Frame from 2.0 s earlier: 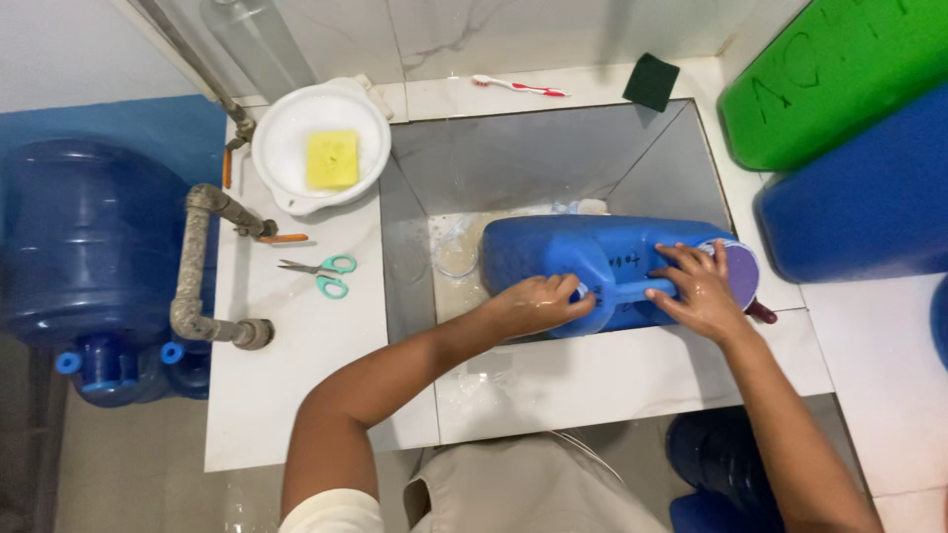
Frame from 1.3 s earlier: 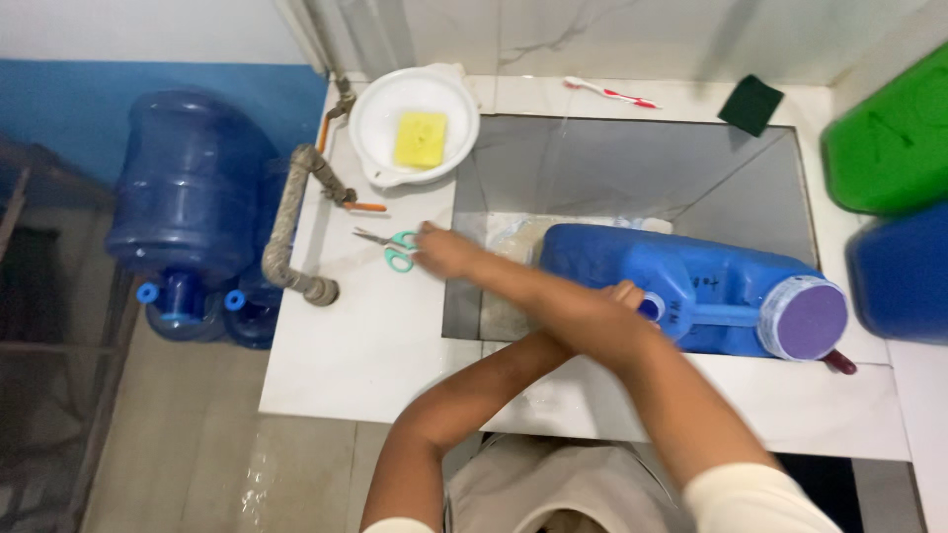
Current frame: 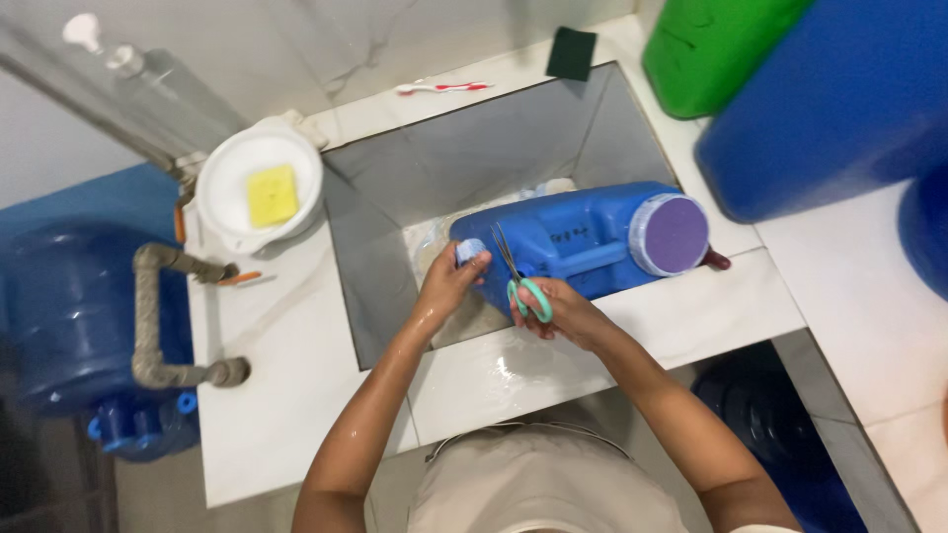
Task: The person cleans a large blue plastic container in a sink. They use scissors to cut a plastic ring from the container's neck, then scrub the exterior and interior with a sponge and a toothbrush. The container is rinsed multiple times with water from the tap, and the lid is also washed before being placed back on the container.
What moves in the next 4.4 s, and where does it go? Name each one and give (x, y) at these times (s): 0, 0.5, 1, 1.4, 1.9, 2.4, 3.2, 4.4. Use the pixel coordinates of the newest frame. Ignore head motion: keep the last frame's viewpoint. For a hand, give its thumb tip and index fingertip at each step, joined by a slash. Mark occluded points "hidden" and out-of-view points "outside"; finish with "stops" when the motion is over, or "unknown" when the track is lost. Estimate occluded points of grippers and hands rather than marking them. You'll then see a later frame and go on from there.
scissors with mint-green handles: (518, 280) (484, 304) (471, 305) (467, 306) (469, 268) (425, 280) (421, 252) (448, 168)
small blue screw cap: (471, 253) (434, 266) (415, 261) (398, 264) (417, 282) (410, 277) (400, 268) (386, 261)
small white-blue plastic seal: (470, 249) (439, 255) (424, 253) (409, 253) (434, 269) (420, 267) (410, 259) (435, 219)
left hand: (489, 251)/(483, 253) (452, 264)/(447, 253) (435, 263)/(424, 248) (423, 262)/(416, 249) (437, 283)/(431, 264) (434, 279)/(425, 254) (424, 269)/(413, 256) (387, 235)/(393, 236)
right hand: (520, 287)/(516, 307) (493, 293)/(488, 332) (481, 298)/(476, 331) (475, 294)/(473, 335) (474, 269)/(472, 298) (444, 280)/(445, 265) (431, 264)/(434, 242) (451, 186)/(460, 185)

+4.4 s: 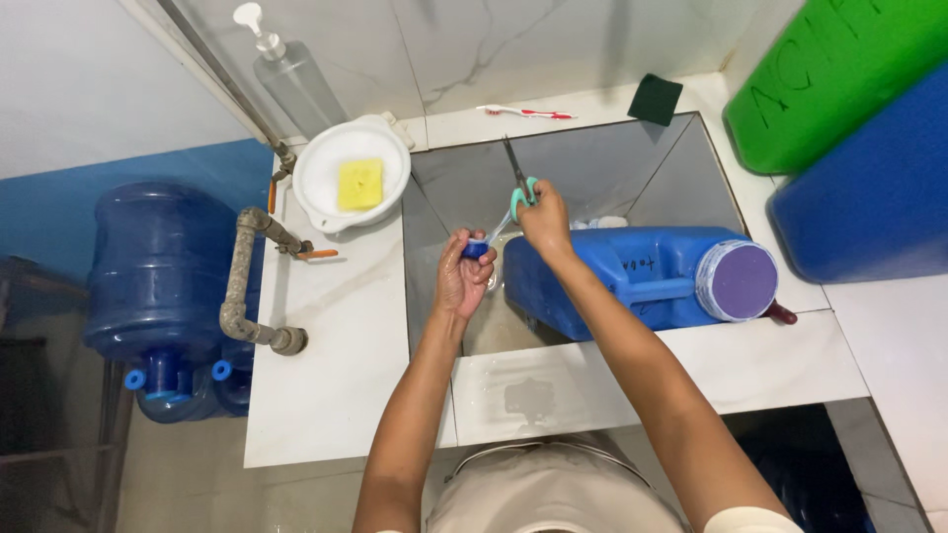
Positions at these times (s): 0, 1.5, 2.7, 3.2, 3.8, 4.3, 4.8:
large blue plastic jerrycan: (630, 277) (500, 290) (505, 299) (537, 293) stops
scissors with mint-green handles: (520, 182) (474, 242) (478, 276) (541, 198) (513, 273) (509, 237) (635, 118)
small blue screw cap: (476, 249) (373, 302) stops
round purple lid: (741, 281) (559, 303) (549, 310) (481, 249) (501, 259) (510, 265) (580, 200)
large white-blue plastic seal ring: (704, 281) (526, 285) (514, 310) (451, 226) (467, 234) (492, 233) (615, 161)
left hand: (462, 233)/(466, 235) (545, 325)/(521, 286) (539, 327)/(553, 334) (461, 249)/(454, 233) (482, 250)/(478, 231) (504, 247)/(498, 226) (549, 229)/(535, 212)
right hand: (519, 200)/(527, 200) (472, 251)/(475, 264) (479, 294)/(496, 301) (536, 207)/(531, 227) (525, 267)/(515, 304) (524, 242)/(518, 222) (626, 139)/(634, 127)

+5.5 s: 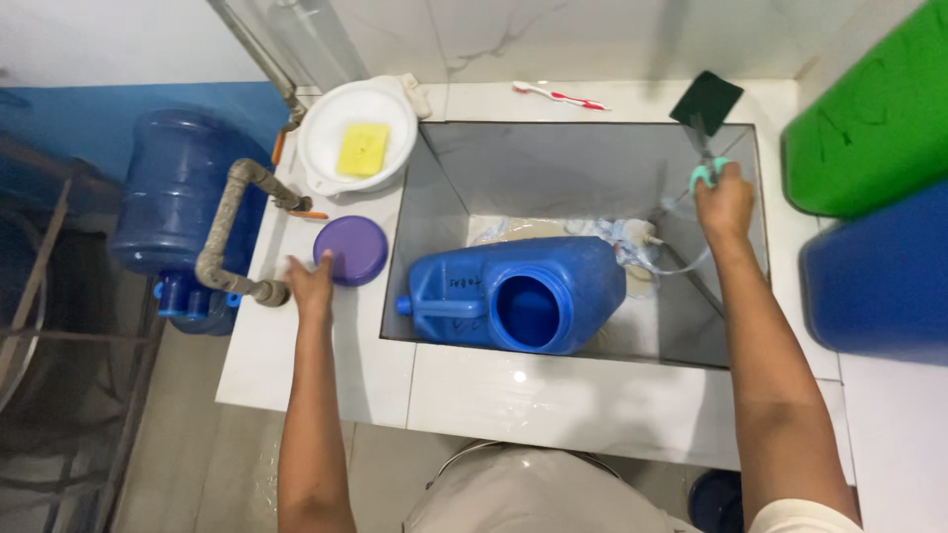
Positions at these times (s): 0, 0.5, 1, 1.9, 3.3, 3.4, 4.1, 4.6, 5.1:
large blue plastic jerrycan: (511, 293) (503, 277) (386, 261) (407, 259) (488, 259) (494, 267) (518, 238) (503, 243) (503, 226)
scissors with mint-green handles: (707, 160) (680, 207) (637, 211) (613, 225) (598, 167) (601, 167) (542, 106) (488, 92) (488, 92)
yellow sponge: (363, 148) (363, 148) (363, 148) (363, 148) (363, 148) (363, 148) (363, 148) (343, 141) (433, 87)
large white-blue plastic seal ring: (677, 259) (649, 264) (649, 264) hidden hidden hidden hidden hidden hidden
small white-blue plastic seal: hidden hidden (577, 208) (577, 208) (584, 177) (585, 188) hidden hidden hidden
left hand: (323, 254)/(286, 250) (436, 284)/(429, 266) (227, 255)/(226, 273) (230, 239)/(238, 257) (374, 279)/(358, 279) (406, 265)/(389, 270) (462, 245)/(453, 241) (459, 243)/(445, 242) (473, 233)/(459, 226)
right hand: (697, 175)/(714, 173) (686, 224)/(699, 210) (664, 234)/(659, 201) (636, 246)/(647, 229) (589, 183)/(598, 193) (592, 182)/(599, 185) (553, 111)/(557, 99) (356, 131)/(365, 103) (456, 108)/(464, 70)

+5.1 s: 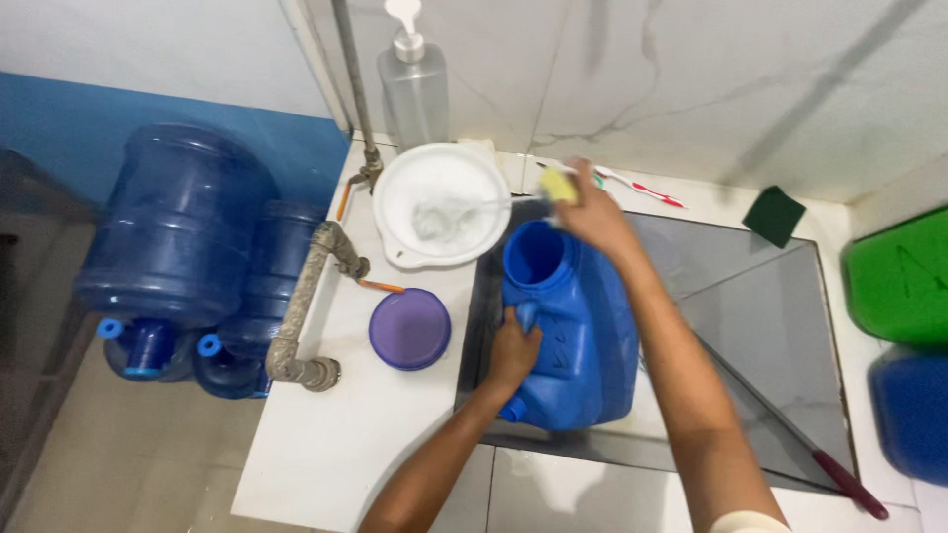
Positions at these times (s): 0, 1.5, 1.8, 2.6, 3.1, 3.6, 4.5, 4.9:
large blue plastic jerrycan: (575, 326) (557, 326) (558, 315) (557, 323) (566, 314) (562, 303) (553, 319) (602, 325)
yellow sponge: (558, 185) (577, 279) (601, 359) (639, 300) (616, 332) (584, 378) (616, 355) (690, 231)
left hand: (536, 326)/(518, 312) (499, 298)/(480, 306) (501, 294)/(483, 306) (493, 300)/(479, 309) (516, 291)/(496, 298) (532, 268)/(509, 267) (491, 292)/(484, 303) (561, 300)/(550, 314)
right hand: (558, 201)/(571, 163) (555, 313)/(564, 291) (578, 383)/(579, 367) (611, 302)/(624, 294) (526, 344)/(518, 331) (568, 408)/(558, 393) (586, 354)/(601, 351) (610, 261)/(627, 236)

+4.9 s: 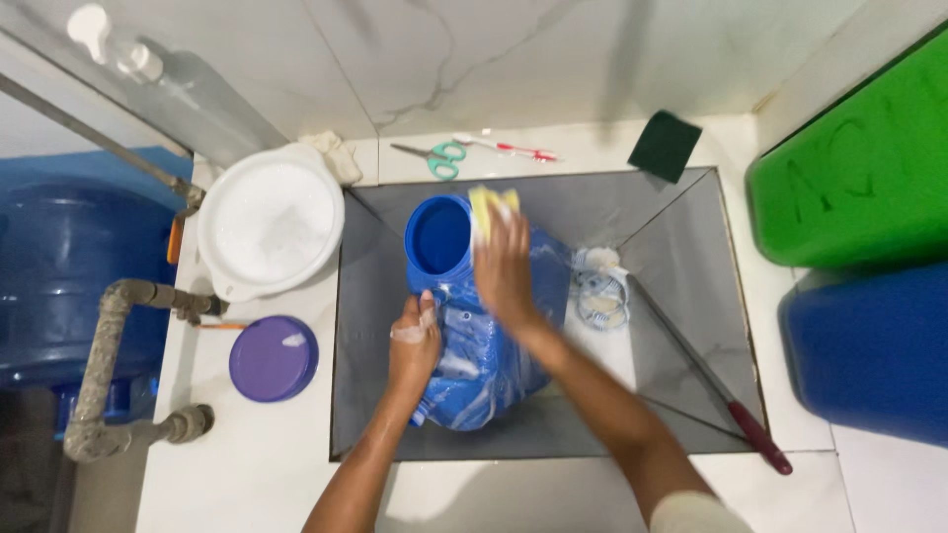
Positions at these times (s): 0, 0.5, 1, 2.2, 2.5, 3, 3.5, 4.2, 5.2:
large blue plastic jerrycan: (481, 311) (516, 326) (503, 325) (460, 332) (456, 347) (460, 358) (461, 336) (474, 318) (509, 311)
yellow sponge: (493, 212) (514, 281) (514, 234) (545, 277) (505, 246) (545, 276) (495, 361) (536, 321) (596, 226)
left hand: (426, 296)/(427, 309) (482, 301)/(474, 307) (452, 294)/(436, 257) (382, 320)/(373, 296) (380, 332)/(372, 310) (380, 338)/(369, 317) (385, 315)/(376, 301) (409, 279)/(370, 264) (470, 271)/(441, 255)
right hand: (476, 241)/(489, 209) (539, 281)/(519, 275) (496, 259)/(512, 233) (535, 294)/(539, 282) (504, 257)/(504, 254) (540, 281)/(534, 272) (495, 380)/(495, 358) (540, 345)/(546, 323) (573, 238)/(599, 216)

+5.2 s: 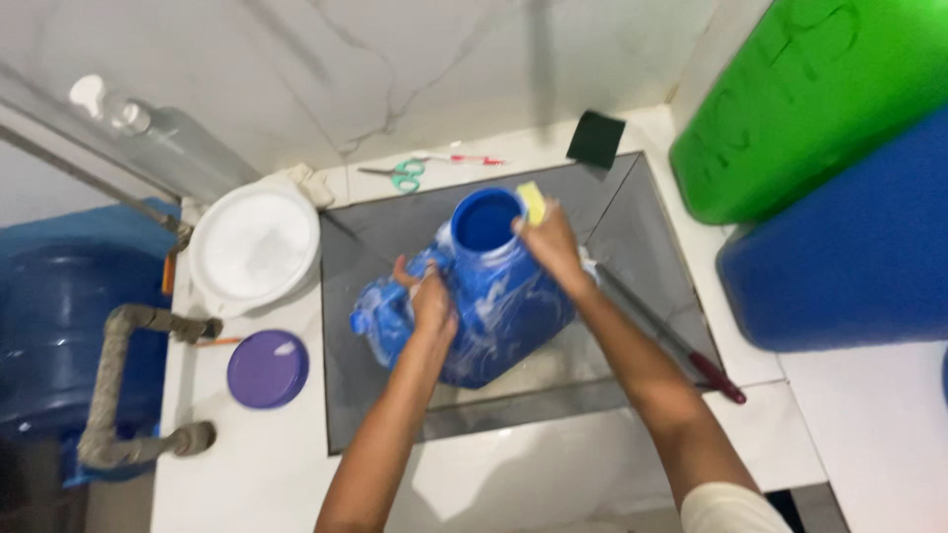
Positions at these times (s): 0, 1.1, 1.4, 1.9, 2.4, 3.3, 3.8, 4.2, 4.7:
large blue plastic jerrycan: (474, 293) (485, 306) (477, 304) (471, 325) (453, 335) (455, 326) (459, 342) (436, 349) (427, 355)
yellow sponge: (532, 204) (593, 238) (556, 248) (462, 228) (458, 243) (494, 312) (448, 234) (248, 277) (248, 277)
red and white toothbrush: (459, 158) (459, 158) (459, 158) (459, 158) (459, 158) (459, 158) (459, 158) (459, 158) (361, 171)
left hand: (434, 262)/(407, 254) (473, 272)/(458, 267) (458, 273)/(446, 263) (439, 285)/(424, 272) (418, 321)/(411, 308) (399, 273)/(369, 268) (429, 339)/(402, 323) (402, 366)/(383, 351) (398, 366)/(381, 352)
right hand: (513, 216)/(534, 196) (587, 245)/(597, 231) (574, 244)/(568, 239) (482, 245)/(485, 219) (478, 255)/(471, 241) (492, 338)/(498, 321) (457, 240)/(464, 215) (370, 188)/(374, 180) (391, 180)/(381, 170)

